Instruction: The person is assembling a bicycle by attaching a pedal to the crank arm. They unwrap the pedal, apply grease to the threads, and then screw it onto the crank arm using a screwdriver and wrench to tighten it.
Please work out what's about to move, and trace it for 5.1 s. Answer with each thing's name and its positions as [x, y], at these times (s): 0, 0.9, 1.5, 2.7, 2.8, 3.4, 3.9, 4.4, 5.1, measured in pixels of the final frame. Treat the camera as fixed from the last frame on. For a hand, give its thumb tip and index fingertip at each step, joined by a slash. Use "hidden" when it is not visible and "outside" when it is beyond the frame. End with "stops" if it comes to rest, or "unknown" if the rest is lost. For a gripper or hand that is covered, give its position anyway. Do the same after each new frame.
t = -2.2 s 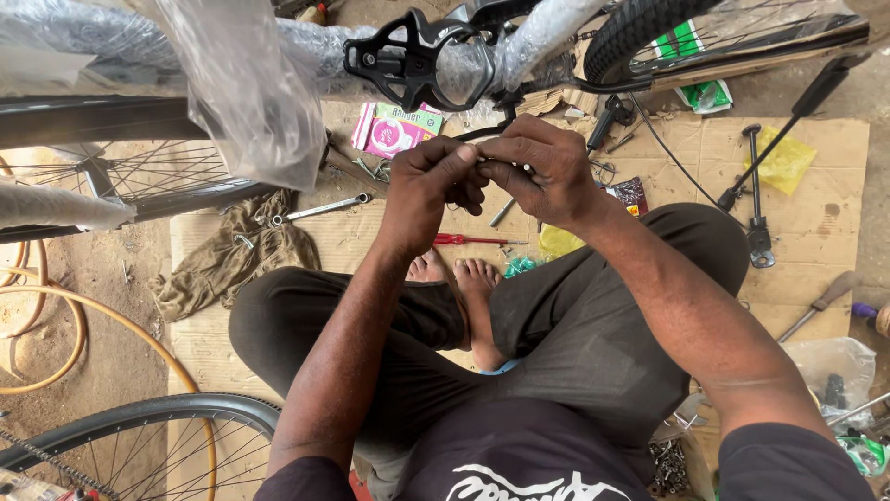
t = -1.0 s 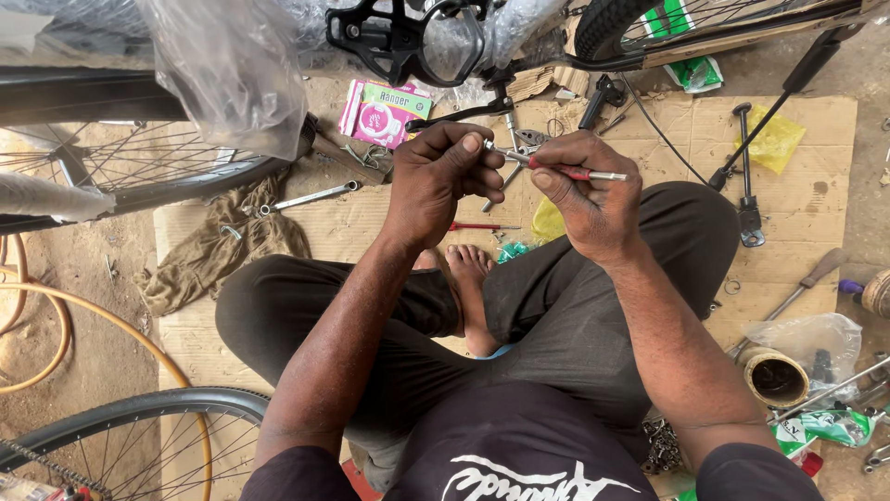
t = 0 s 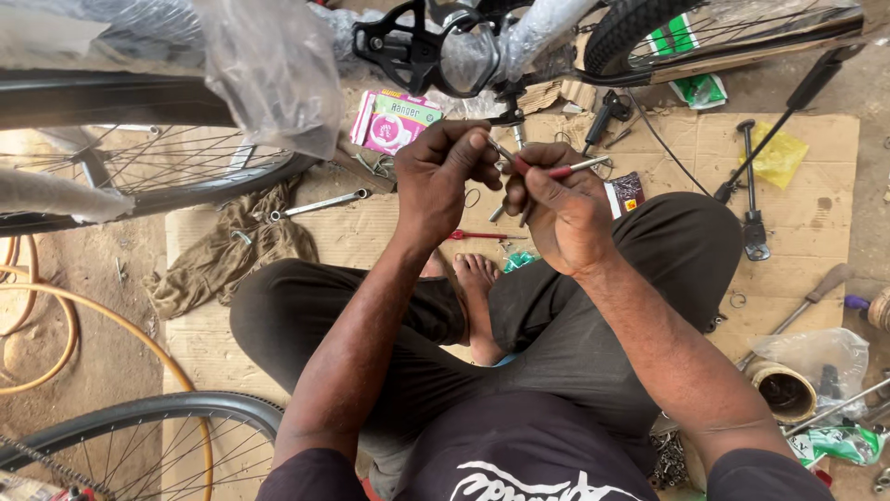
red three-way hex wrench: [535, 174] [539, 65] [501, 69] [476, 25] [474, 28] [467, 48] [491, 31] [487, 23] [482, 13]
small silver bolt: [489, 138] [489, 39] [443, 43] hidden hidden hidden hidden hidden hidden
left hand: [476, 138]/[485, 130] [454, 115]/[437, 111] [462, 110]/[443, 90] [467, 104]/[451, 83] [468, 100]/[447, 76] [466, 138]/[458, 121] [476, 143]/[479, 124] [413, 79]/[408, 66] [420, 7]/[402, 27]
right hand: [535, 176]/[529, 157] [535, 79]/[535, 55] [494, 82]/[485, 61] [474, 63]/[465, 38] [482, 52]/[470, 37] [487, 54]/[466, 47] [475, 36]/[485, 19] [473, 20]/[481, 14] [466, 11]/[474, 7]

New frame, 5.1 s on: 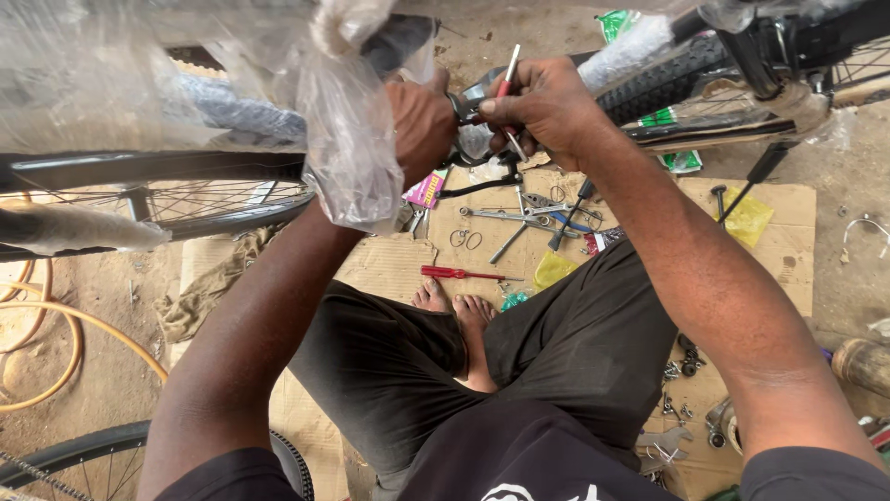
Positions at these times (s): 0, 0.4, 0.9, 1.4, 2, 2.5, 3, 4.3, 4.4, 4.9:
left hand: [447, 97]/[430, 108] [443, 107]/[427, 114] [447, 106]/[438, 104] [443, 99]/[431, 105] [438, 94]/[430, 100] [432, 94]/[426, 99] [442, 97]/[440, 101] [440, 97]/[437, 91] [434, 89]/[429, 80] [455, 103]/[446, 82]
right hand: [486, 105]/[491, 102] [488, 113]/[496, 114] [501, 118]/[508, 99] [508, 102]/[522, 93] [515, 117]/[520, 105] [498, 116]/[529, 105] [522, 121]/[525, 100] [497, 91]/[525, 120] [518, 100]/[528, 103] [509, 111]/[530, 92]

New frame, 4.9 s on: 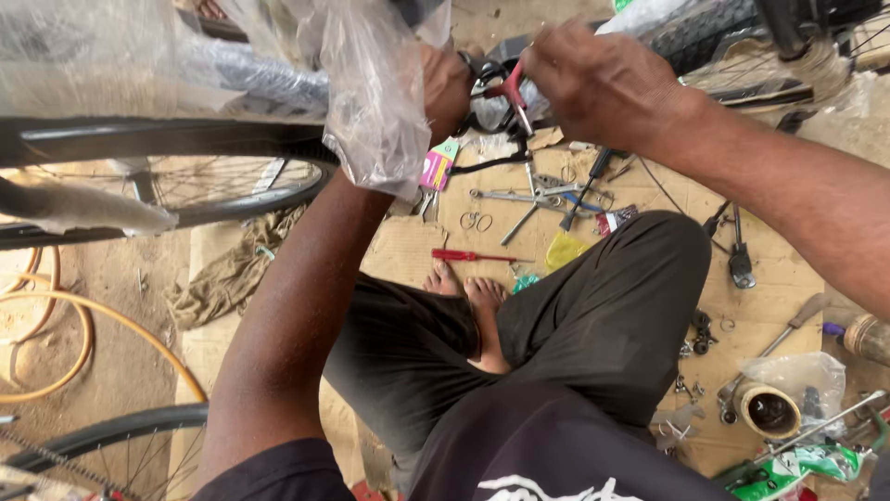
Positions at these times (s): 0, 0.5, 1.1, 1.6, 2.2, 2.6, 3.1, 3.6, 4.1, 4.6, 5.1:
left hand: [465, 76]/[457, 55] [467, 78]/[453, 44] [485, 143]/[487, 128] [466, 147]/[471, 127] [449, 137]/[473, 119] [449, 136]/[471, 121] [449, 131]/[472, 116] [450, 133]/[476, 121] [450, 133]/[474, 119] [457, 135]/[477, 123] [481, 144]/[480, 126]
right hand: [525, 79]/[545, 61] [532, 93]/[536, 66] [532, 67]/[550, 77] [523, 85]/[543, 105] [510, 99]/[536, 93] [513, 89]/[533, 112] [513, 90]/[550, 94] [515, 79]/[536, 71] [517, 82]/[522, 74] [510, 90]/[528, 101] [517, 98]/[532, 77]

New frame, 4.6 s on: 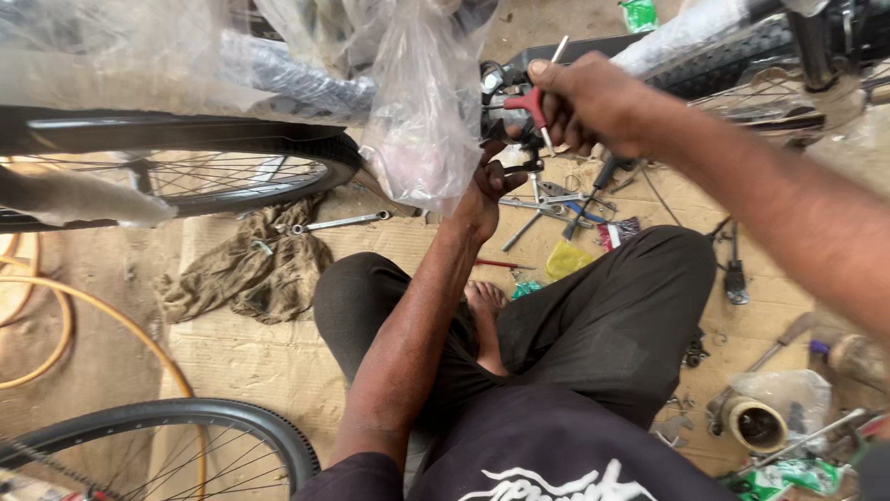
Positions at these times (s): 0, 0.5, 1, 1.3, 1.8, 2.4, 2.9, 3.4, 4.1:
red three-way hex wrench: [533, 102] [538, 98] [539, 105] [542, 101] [530, 99] [530, 100] [533, 101] [531, 99] [538, 139]
left hand: [469, 141]/[490, 129] [494, 152]/[492, 133] [496, 151]/[502, 137] [519, 162]/[508, 139] [480, 143]/[493, 127] [478, 149]/[492, 135] [483, 150]/[494, 137] [475, 140]/[493, 122] [504, 168]/[507, 147]
right hand: [529, 101]/[546, 112] [537, 110]/[552, 89] [562, 94]/[557, 69] [548, 82]/[566, 97] [564, 134]/[567, 59] [545, 76]/[557, 83] [522, 97]/[564, 100] [575, 80]/[567, 65] [530, 120]/[524, 148]

